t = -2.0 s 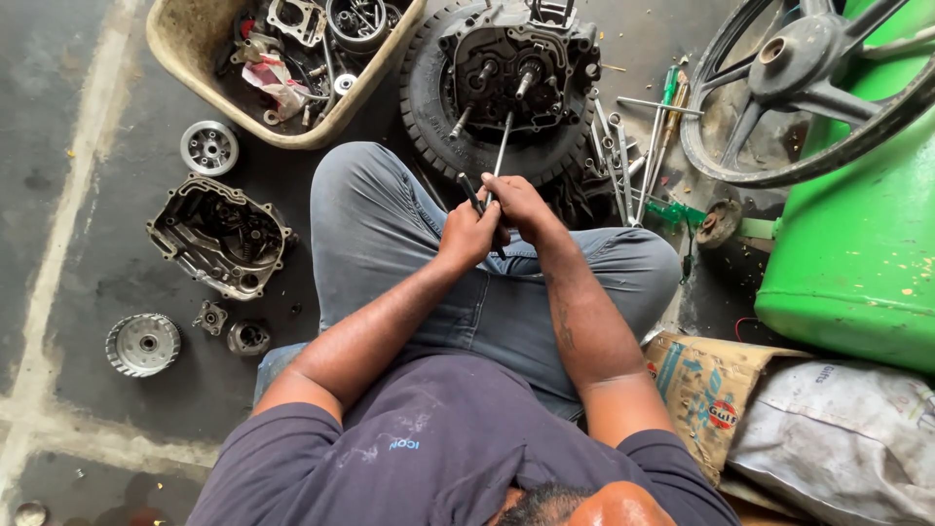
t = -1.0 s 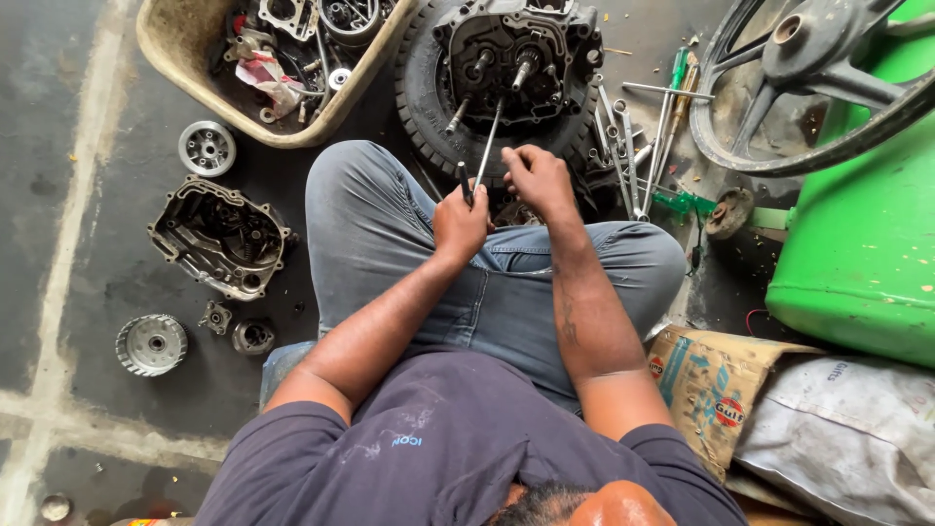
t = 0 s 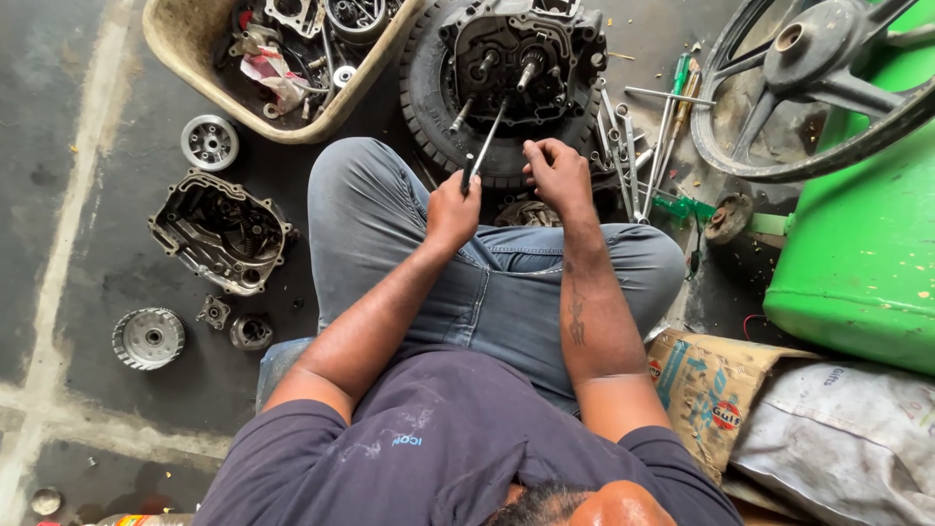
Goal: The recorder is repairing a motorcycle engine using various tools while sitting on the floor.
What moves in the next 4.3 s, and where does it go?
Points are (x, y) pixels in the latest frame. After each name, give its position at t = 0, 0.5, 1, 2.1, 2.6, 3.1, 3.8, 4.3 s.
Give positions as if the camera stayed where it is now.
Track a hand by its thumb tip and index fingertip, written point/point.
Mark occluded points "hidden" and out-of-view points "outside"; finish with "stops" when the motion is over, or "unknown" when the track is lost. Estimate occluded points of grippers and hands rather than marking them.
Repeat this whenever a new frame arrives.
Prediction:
left hand: (476, 175)/(473, 182) (474, 173)/(485, 176) (479, 182)/(472, 177) (476, 181)/(470, 182) (478, 166)/(488, 178) (467, 165)/(490, 169) (482, 177)/(483, 181) (475, 185)/(469, 183)

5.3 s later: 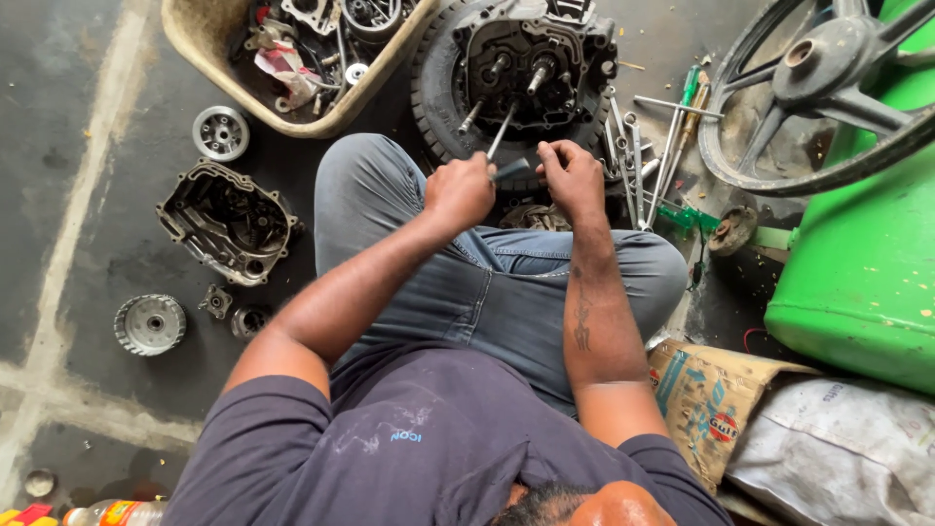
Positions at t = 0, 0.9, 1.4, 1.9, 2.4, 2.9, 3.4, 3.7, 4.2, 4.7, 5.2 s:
T-handle socket wrench: (491, 153) (488, 145) (496, 155) (500, 151) (489, 139) (496, 144) (499, 146) (484, 146) (509, 163) (517, 182) (547, 190)
left hand: (486, 171)/(479, 171) (488, 151)/(489, 172) (482, 157)/(508, 162) (482, 161)/(506, 163) (479, 140)/(491, 153) (485, 171)/(478, 169) (485, 171)/(482, 169) (466, 141)/(492, 156) (493, 184)/(493, 183) (514, 171)/(527, 185) (542, 211)/(545, 208)
right hand: (543, 144)/(542, 153) (544, 145)/(545, 155) (542, 145)/(542, 154) (545, 143)/(544, 153) (542, 144)/(543, 154) (542, 144)/(542, 154) (545, 148)/(546, 154) (547, 152)/(548, 160) (594, 188)/(586, 192) (631, 280)/(613, 277) (614, 281)/(603, 277)

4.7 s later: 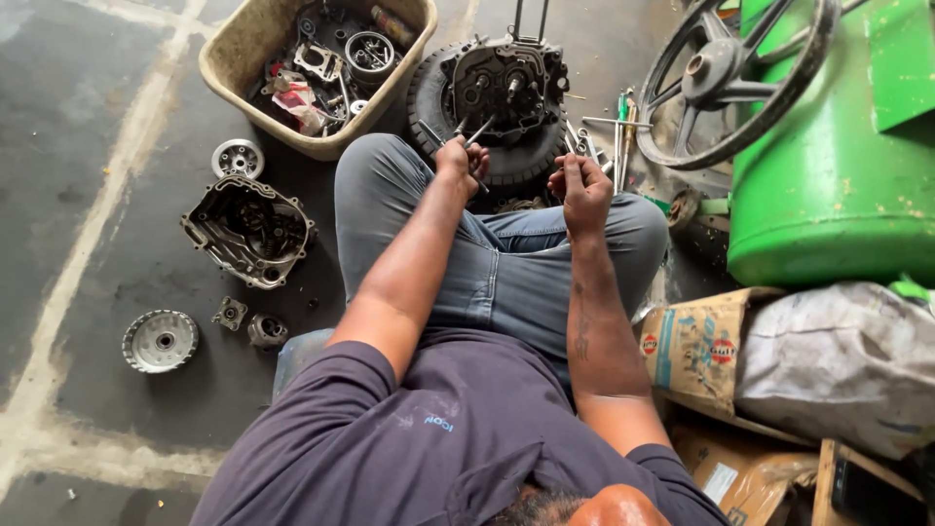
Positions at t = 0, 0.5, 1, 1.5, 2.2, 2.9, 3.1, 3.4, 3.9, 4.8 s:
T-handle socket wrench: (469, 142) (494, 140) (480, 121) (483, 131) (473, 97) (481, 93) (481, 97) (479, 95) (628, 83) hidden
left hand: (465, 134)/(478, 142) (493, 157)/(494, 158) (479, 127)/(490, 141) (484, 131)/(488, 149) (487, 93)/(486, 103) (487, 89)/(508, 103) (485, 90)/(509, 105) (475, 85)/(506, 97) (510, 121)/(510, 118) (292, 181)/(286, 186)
right hand: (571, 155)/(558, 161) (560, 153)/(551, 160) (550, 150)/(542, 156) (532, 144)/(529, 151) (510, 120)/(510, 122) (514, 100)/(518, 95) (517, 103)/(516, 98) (533, 112)/(525, 103) (634, 108)/(641, 99) (657, 184)/(663, 187)

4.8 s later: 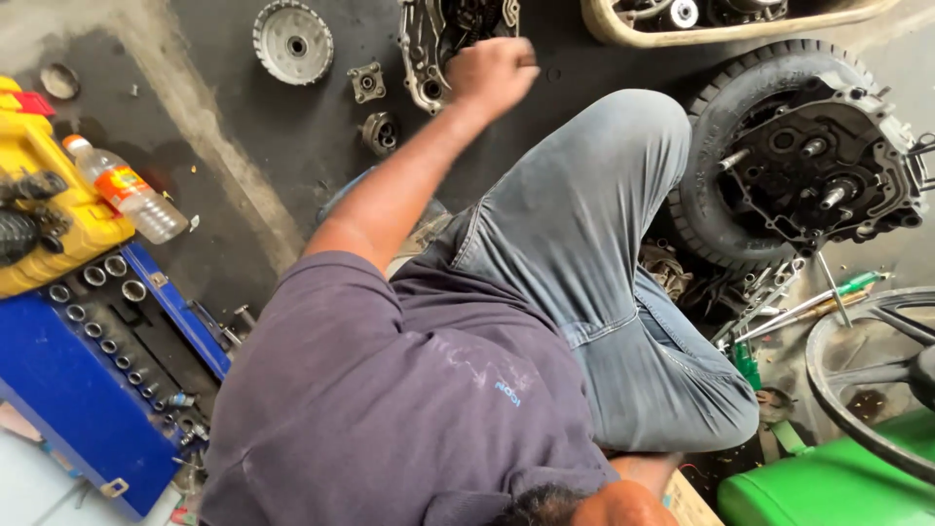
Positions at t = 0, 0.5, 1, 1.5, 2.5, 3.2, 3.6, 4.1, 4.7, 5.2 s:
left hand: (536, 69)/(526, 63) (492, 75)/(492, 66) (491, 75)/(490, 76) (474, 62)/(474, 65) (486, 90)/(479, 79) (483, 85)/(489, 66) (487, 95)/(486, 79) (488, 94)/(489, 81) (468, 57)/(473, 57) (724, 166)/(723, 170)
right hand: (728, 442)/(727, 447) (735, 439)/(726, 441) (849, 422)/(832, 416) (782, 336)/(778, 336) (761, 322)/(760, 321) (741, 319)/(739, 320) (741, 320)/(740, 319) (744, 321)/(743, 320) (745, 329)/(744, 328) (696, 302)/(689, 301)

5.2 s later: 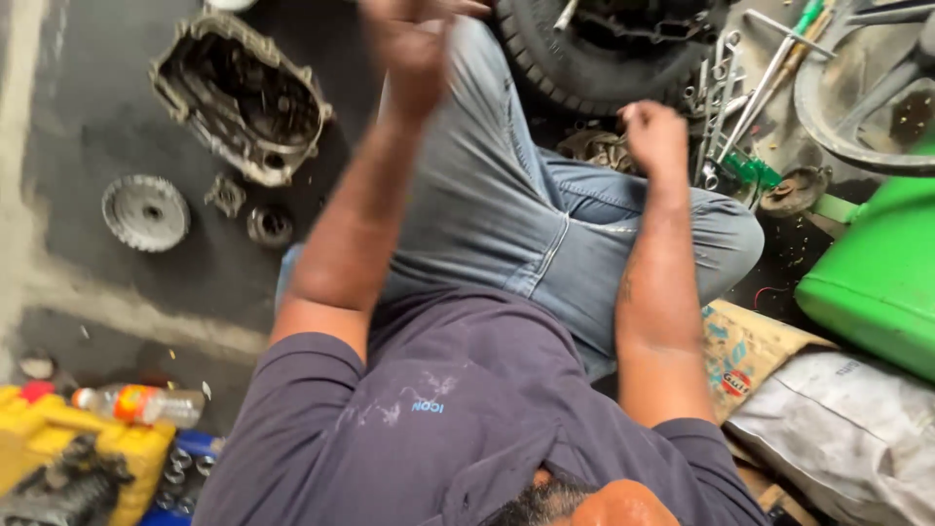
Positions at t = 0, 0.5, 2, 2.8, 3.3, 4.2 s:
dirty beige rag: (596, 149) hidden (605, 112) (589, 133) (680, 145) (612, 153)
left hand: outside (624, 132)/(621, 119) (653, 119)/(640, 137) (650, 134)/(669, 114) outside unknown
right hand: (628, 107)/(624, 109) (592, 155)/(602, 150) (681, 84)/(609, 85) (598, 115)/(588, 111) (756, 98)/(710, 100) (689, 42)/(674, 59)

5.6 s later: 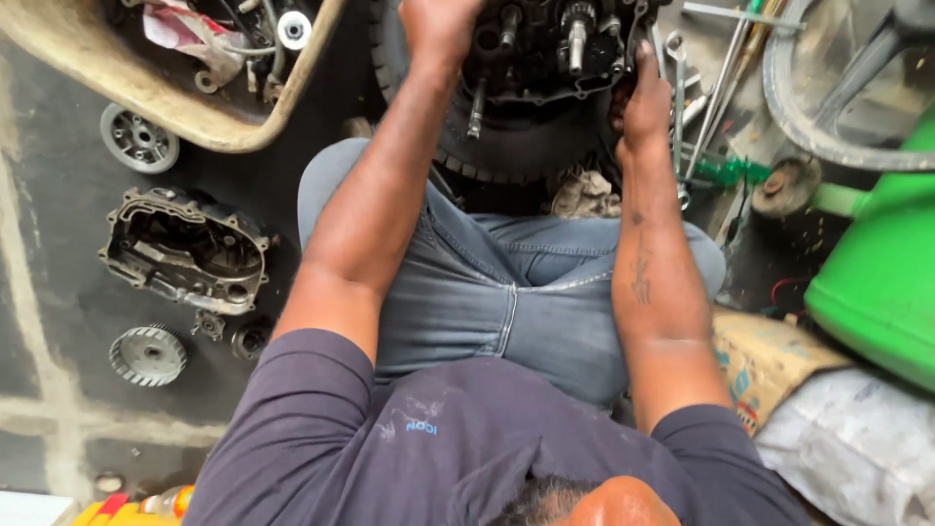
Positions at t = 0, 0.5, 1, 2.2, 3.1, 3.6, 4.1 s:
dirty beige rag: (584, 194) (584, 194) (578, 187) (546, 217) (517, 169) (506, 244) (506, 244)
motorcycle engine block: (558, 38) (562, 68) (542, 35) stops
right hand: (647, 53)/(628, 92) (660, 61)/(621, 98) (561, 164)/(583, 163) (580, 176)/(555, 144) (583, 157)/(559, 159) (557, 156)/(558, 162) (528, 176)/(536, 170)

